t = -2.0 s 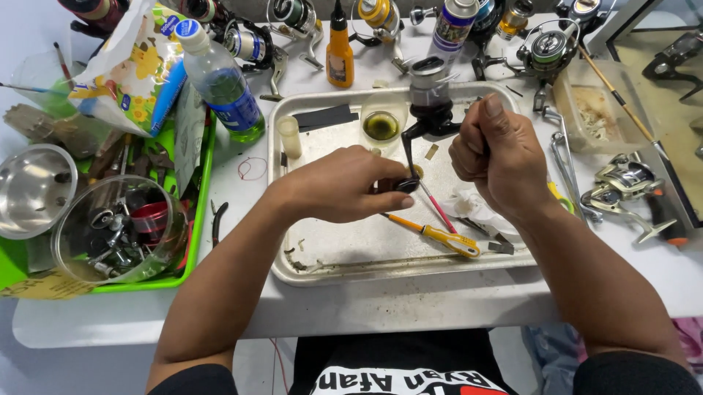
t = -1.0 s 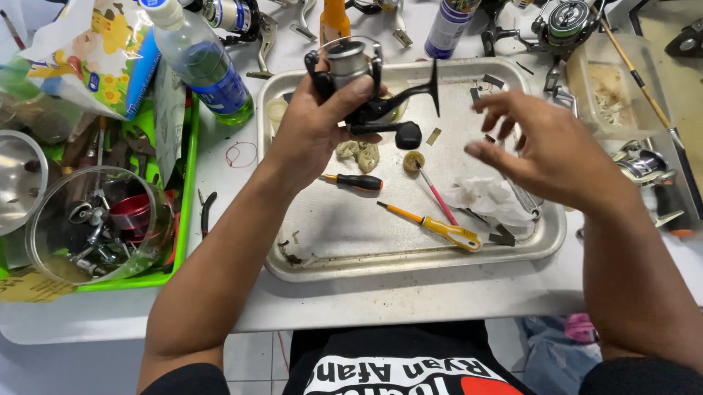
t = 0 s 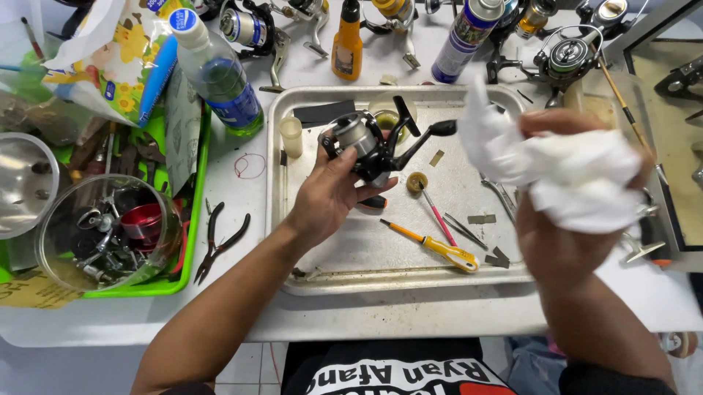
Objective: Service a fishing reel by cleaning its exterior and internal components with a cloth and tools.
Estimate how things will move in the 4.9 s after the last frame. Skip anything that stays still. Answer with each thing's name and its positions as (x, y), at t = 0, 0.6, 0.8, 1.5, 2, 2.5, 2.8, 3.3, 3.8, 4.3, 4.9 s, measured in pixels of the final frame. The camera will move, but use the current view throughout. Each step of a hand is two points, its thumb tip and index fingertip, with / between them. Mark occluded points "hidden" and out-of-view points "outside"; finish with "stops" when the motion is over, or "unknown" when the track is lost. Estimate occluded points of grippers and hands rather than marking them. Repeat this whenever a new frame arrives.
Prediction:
black and silver spinning reel: (366, 148) (368, 137) (379, 137) (413, 151) (416, 164) (412, 165) (413, 163) (415, 149) (426, 142) (429, 156) (438, 192)
white tissue: (560, 170) (370, 190) (397, 185) (587, 193) (456, 184) (451, 187) (460, 196) (452, 198) (460, 181) (503, 199) (520, 215)
left hand: (351, 154)/(363, 124) (348, 157)/(384, 139) (385, 165)/(373, 113) (431, 180)/(408, 131) (425, 186)/(427, 133) (427, 188)/(410, 153) (428, 190)/(420, 139) (395, 177)/(415, 130) (418, 141)/(425, 125) (433, 188)/(436, 135) (431, 224)/(443, 165)
right hand: (523, 172)/(586, 154) (381, 218)/(381, 175) (396, 213)/(400, 149) (553, 163)/(534, 130) (487, 166)/(451, 150) (474, 191)/(440, 168) (466, 185)/(447, 170) (445, 181)/(439, 155) (432, 176)/(465, 128) (481, 174)/(478, 154) (495, 169)/(477, 170)

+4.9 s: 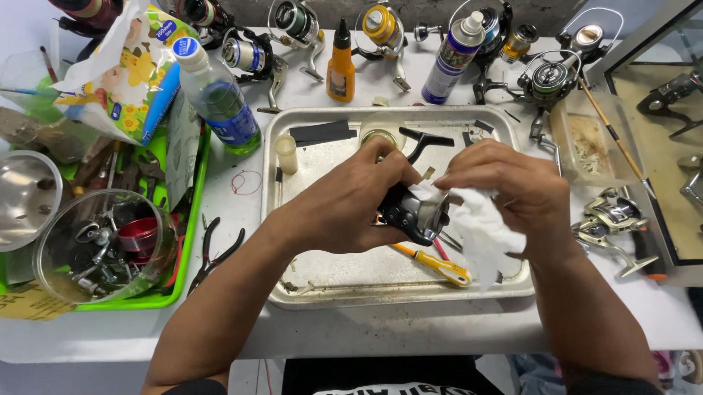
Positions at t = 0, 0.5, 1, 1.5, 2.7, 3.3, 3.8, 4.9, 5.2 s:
black and silver spinning reel: (411, 206) (405, 192) (402, 151) (409, 160) (397, 135) (383, 152) (394, 181) (407, 174) (416, 177)
white tissue: (479, 225) (519, 180) (557, 168) (470, 203) (439, 204) (427, 179) (422, 222) (445, 238) (463, 224)
left hand: (406, 237)/(415, 181) (401, 215)/(404, 162) (408, 172)/(390, 136) (416, 183)/(424, 146) (409, 163)/(396, 127) (387, 190)/(386, 77) (389, 209)/(409, 103) (403, 154)/(399, 146) (410, 172)/(398, 158)
right hand: (457, 183)/(441, 184) (463, 169)/(461, 151) (531, 129)/(549, 123) (452, 174)/(463, 158) (408, 184)/(418, 142) (416, 196)/(399, 169) (429, 188)/(405, 166) (408, 195)/(412, 161) (410, 217)/(418, 157)

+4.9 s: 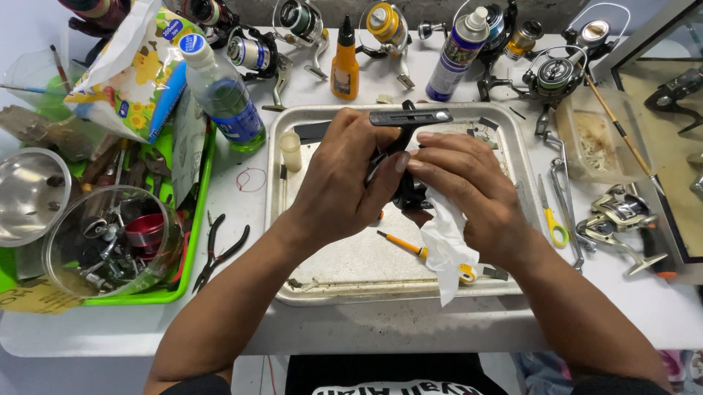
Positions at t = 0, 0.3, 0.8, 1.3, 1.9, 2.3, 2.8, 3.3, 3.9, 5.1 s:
black and silver spinning reel: (406, 176) (416, 179) (431, 185) (443, 191) (411, 154) (411, 166) (428, 202) (417, 179) (396, 165) (384, 145)
white tissue: (445, 239) (463, 225) (468, 145) (445, 156) (461, 133) (430, 152) (417, 170) (434, 159) (413, 192) (403, 188)
left hand: (403, 156)/(399, 148) (409, 174)/(397, 159) (423, 200)/(408, 192) (441, 214)/(428, 217) (400, 165)/(387, 157) (415, 184)/(399, 166) (432, 205)/(417, 202) (417, 182)/(399, 176) (400, 155)/(390, 160) (340, 128)/(363, 140)
right hand: (408, 197)/(412, 163) (410, 218)/(417, 158) (424, 224)/(428, 189) (472, 143)/(436, 169) (454, 167)/(450, 127) (440, 174)/(432, 152) (428, 199)/(419, 206) (421, 175)/(426, 167) (413, 187)/(421, 193) (407, 180)/(411, 180)

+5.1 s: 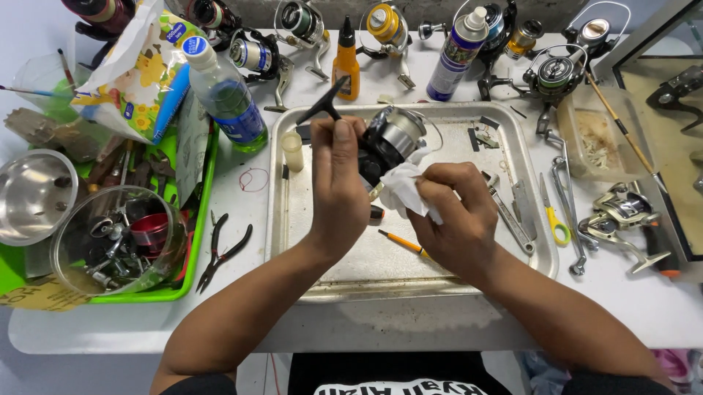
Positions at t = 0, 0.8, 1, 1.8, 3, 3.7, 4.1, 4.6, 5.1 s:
black and silver spinning reel: (384, 148) (395, 153) (389, 139) (388, 138) (400, 141) (397, 145) (406, 150) (392, 147) (394, 140)
white tissue: (404, 190) (395, 211) (405, 218) (398, 188) (421, 194) (452, 195) (405, 200) (391, 212) (391, 198)
left hand: (341, 131)/(364, 143) (349, 145)/(363, 148) (342, 147)/(348, 149) (346, 140)/(364, 147) (330, 125)/(350, 135) (350, 155)/(363, 154) (386, 172)/(392, 169) (350, 138)/(364, 144) (357, 136)/(367, 138)
right hand: (409, 182)/(413, 183) (390, 216)/(392, 207) (405, 217)/(404, 210) (406, 205)/(395, 178) (424, 193)/(409, 173) (449, 196)/(438, 174) (403, 203)/(401, 178) (410, 200)/(398, 198) (411, 195)/(392, 178)

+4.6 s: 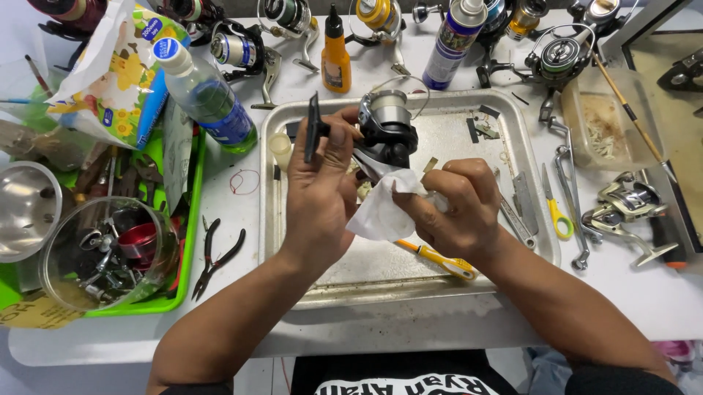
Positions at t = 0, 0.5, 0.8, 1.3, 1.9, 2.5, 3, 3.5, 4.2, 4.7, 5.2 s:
black and silver spinning reel: (384, 137) (387, 130) (399, 134) (404, 144) (395, 146) (375, 135) (397, 155) (406, 163) (396, 160) (419, 170) (411, 169)
white tissue: (387, 206) (386, 192) (395, 179) (396, 190) (394, 215) (401, 192) (445, 204) (437, 212) (433, 200) (447, 191) (422, 183)
left hand: (338, 129)/(355, 135) (345, 126)/(358, 129) (376, 146)/(389, 133) (385, 150)/(395, 120) (311, 114)/(342, 138) (290, 121)/(320, 137) (330, 131)/(354, 162) (359, 151)/(369, 168) (355, 144)/(366, 154) (405, 180)/(410, 174) (403, 169)/(407, 156)
right hand: (407, 193)/(394, 191) (407, 187)/(387, 171) (407, 193)/(389, 152) (410, 197)/(392, 161) (419, 219)/(397, 185) (429, 180)/(399, 155) (455, 208)/(430, 186) (433, 209)/(439, 175) (427, 195)/(431, 179) (429, 190)/(444, 189) (430, 189)/(415, 185)

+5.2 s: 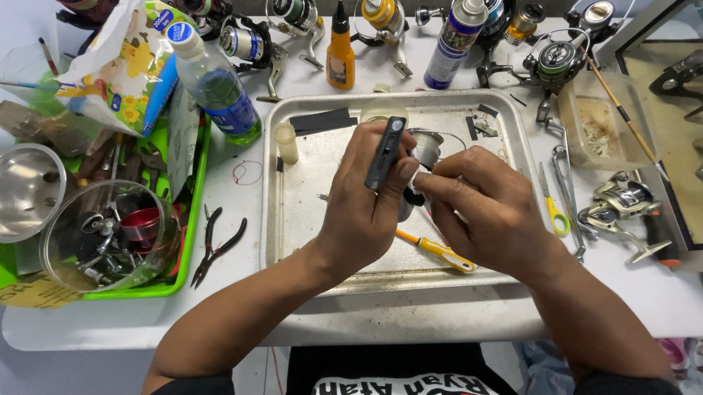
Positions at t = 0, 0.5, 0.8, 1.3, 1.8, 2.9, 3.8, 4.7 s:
black and silver spinning reel: (415, 162) (400, 149) (397, 142) (409, 138) (423, 162) (409, 198) (377, 171) (393, 186)
white tissue: (424, 178) (403, 162) (412, 157) (419, 165) (479, 161) (437, 167) (426, 164) (417, 189)
left hand: (408, 161)/(411, 151) (368, 132)/(380, 140) (364, 124)/(374, 120) (363, 122)/(377, 122) (406, 157)/(418, 124) (409, 156)/(408, 177) (348, 98)/(388, 106) (379, 116)/(421, 131)
right hand: (432, 184)/(418, 180) (435, 177)/(412, 172) (441, 177)/(423, 159) (399, 193)/(414, 166) (459, 183)/(470, 148) (428, 211)/(419, 168) (400, 187)/(401, 160) (430, 200)/(423, 191)

